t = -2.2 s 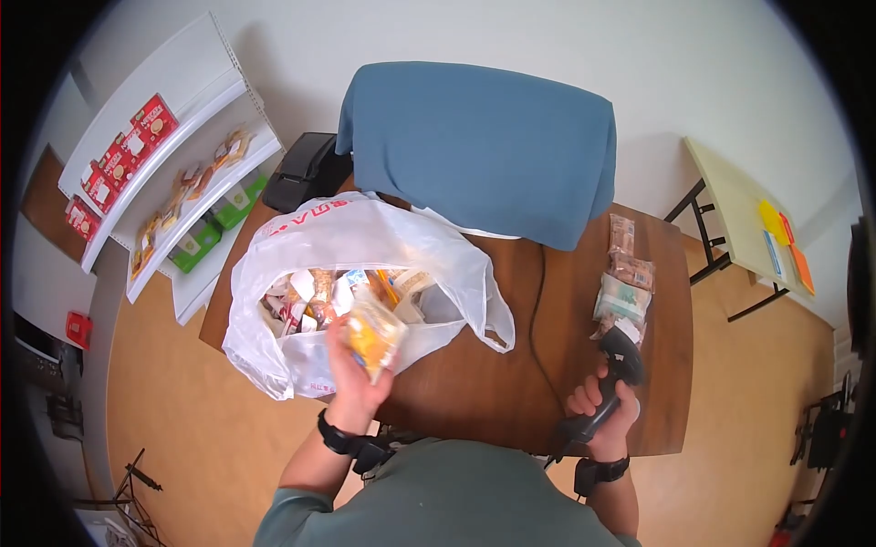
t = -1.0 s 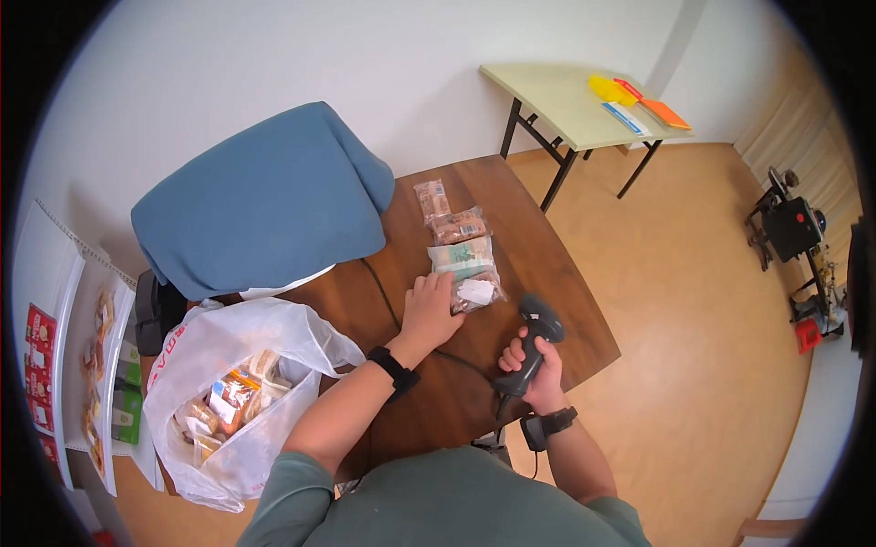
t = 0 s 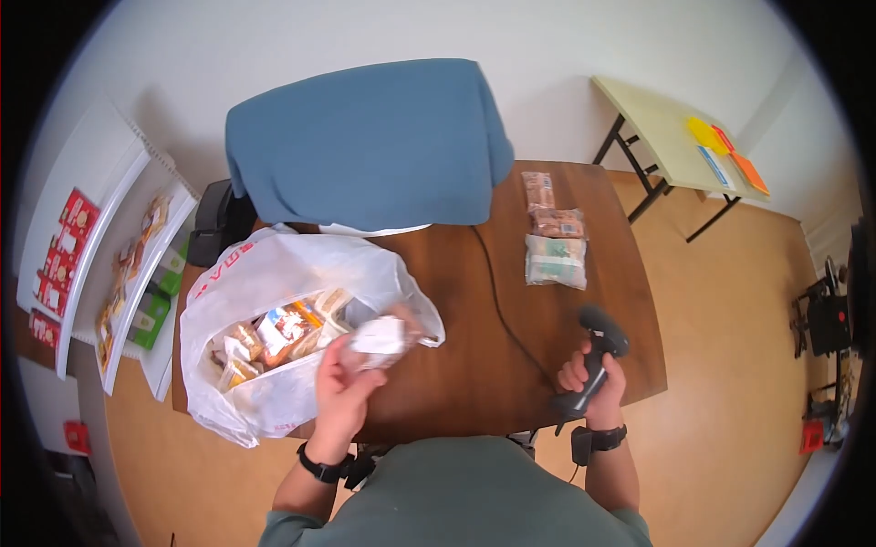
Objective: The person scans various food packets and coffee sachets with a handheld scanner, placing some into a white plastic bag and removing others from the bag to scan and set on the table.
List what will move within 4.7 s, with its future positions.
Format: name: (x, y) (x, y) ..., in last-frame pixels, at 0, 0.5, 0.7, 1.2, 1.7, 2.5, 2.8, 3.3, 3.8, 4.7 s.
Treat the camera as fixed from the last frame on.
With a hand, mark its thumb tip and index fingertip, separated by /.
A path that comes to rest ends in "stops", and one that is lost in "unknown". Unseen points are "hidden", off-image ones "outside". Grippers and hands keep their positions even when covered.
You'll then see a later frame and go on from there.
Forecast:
black handheld barcode scanner: (597, 358) (598, 341) (603, 343) (601, 337) (597, 341) (596, 351) (560, 376) (577, 352) (594, 337) (595, 339)
brown snack packet with white label: (381, 339) (272, 326) (267, 332) (267, 332) (267, 332) (267, 332) (267, 332) (267, 332) (267, 332) hidden
pale green and yellow snack packet: (556, 261) (556, 261) (556, 261) (563, 259) (534, 283) (504, 286) (477, 318) (373, 349) (306, 317) (258, 266)
left hand: (378, 372)/(359, 335) (308, 359)/(281, 345) (408, 374)/(410, 362) (554, 286)/(558, 248) (530, 302)/(525, 264) (498, 263)/(524, 273) (459, 282)/(508, 298) (342, 358)/(374, 340) (312, 324)/(338, 314) (263, 274)/(281, 276)
right hand: (613, 355)/(587, 350) (612, 339)/(590, 333) (613, 341)/(595, 335) (613, 337)/(596, 330) (610, 338)/(592, 331) (606, 350)/(589, 343) (558, 393)/(544, 381) (587, 363)/(565, 351) (604, 338)/(584, 331) (606, 341)/(587, 333)

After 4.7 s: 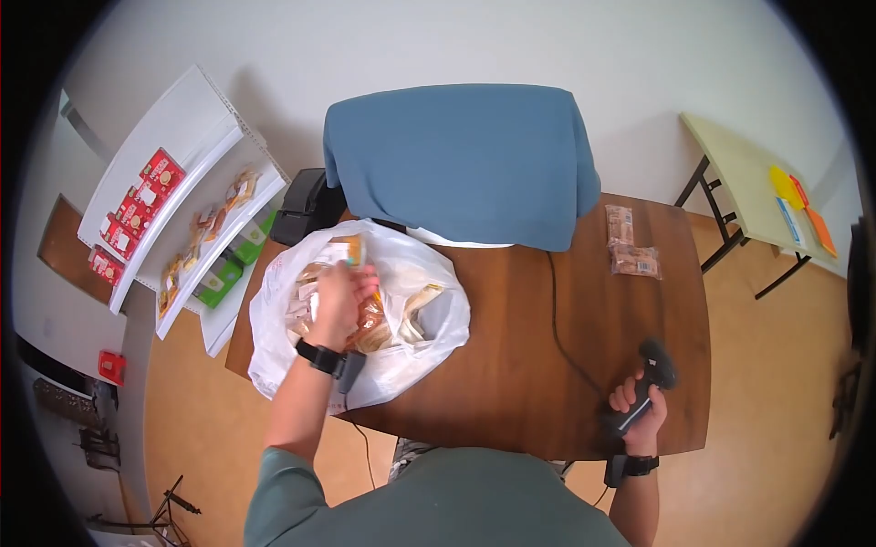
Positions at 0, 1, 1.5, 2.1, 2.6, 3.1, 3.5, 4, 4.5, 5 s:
pale green and yellow snack packet: (342, 254) (353, 266) (357, 261) (361, 256) (361, 256) (361, 256) (361, 256) (361, 256) hidden hidden
small brown snack packet: (635, 261) (635, 261) (635, 261) (635, 261) (642, 263) (636, 287) (580, 352) (355, 293) (342, 283) (342, 283)
left hand: (346, 263)/(363, 268) (327, 249)/(333, 243) (385, 222)/(404, 226) (591, 352)/(603, 345) (630, 278)/(634, 249) (617, 292)/(632, 278) (559, 368)/(577, 338) (359, 323)/(347, 291) (596, 353)/(611, 351) (636, 259)/(613, 226)

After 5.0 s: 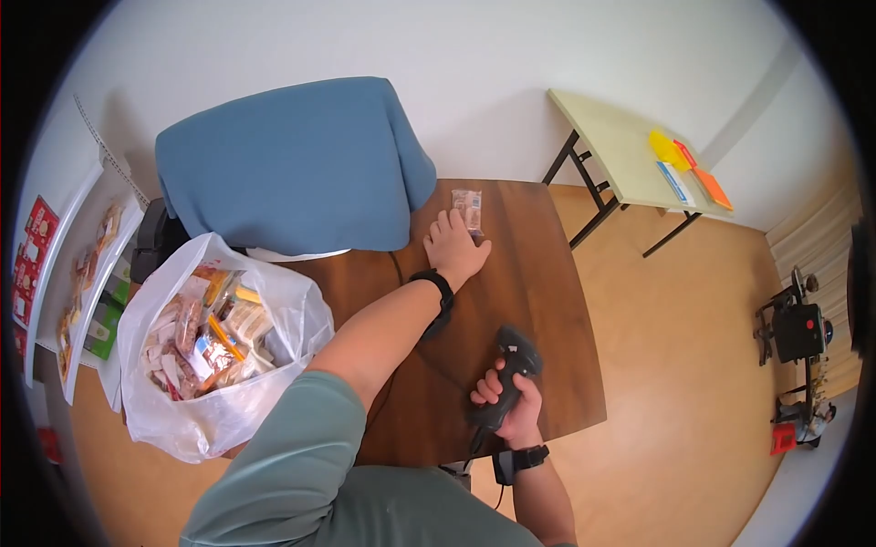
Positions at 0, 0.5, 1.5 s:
black handheld barcode scanner: (509, 379) (508, 370) (352, 474)
small brown snack packet: (467, 211) (473, 214) (279, 415)
left hand: (486, 244)/(457, 213) (471, 239)/(457, 220) (276, 444)/(254, 405)
right hand: (521, 376)/(503, 366) (523, 373)/(502, 361) (357, 491)/(350, 477)

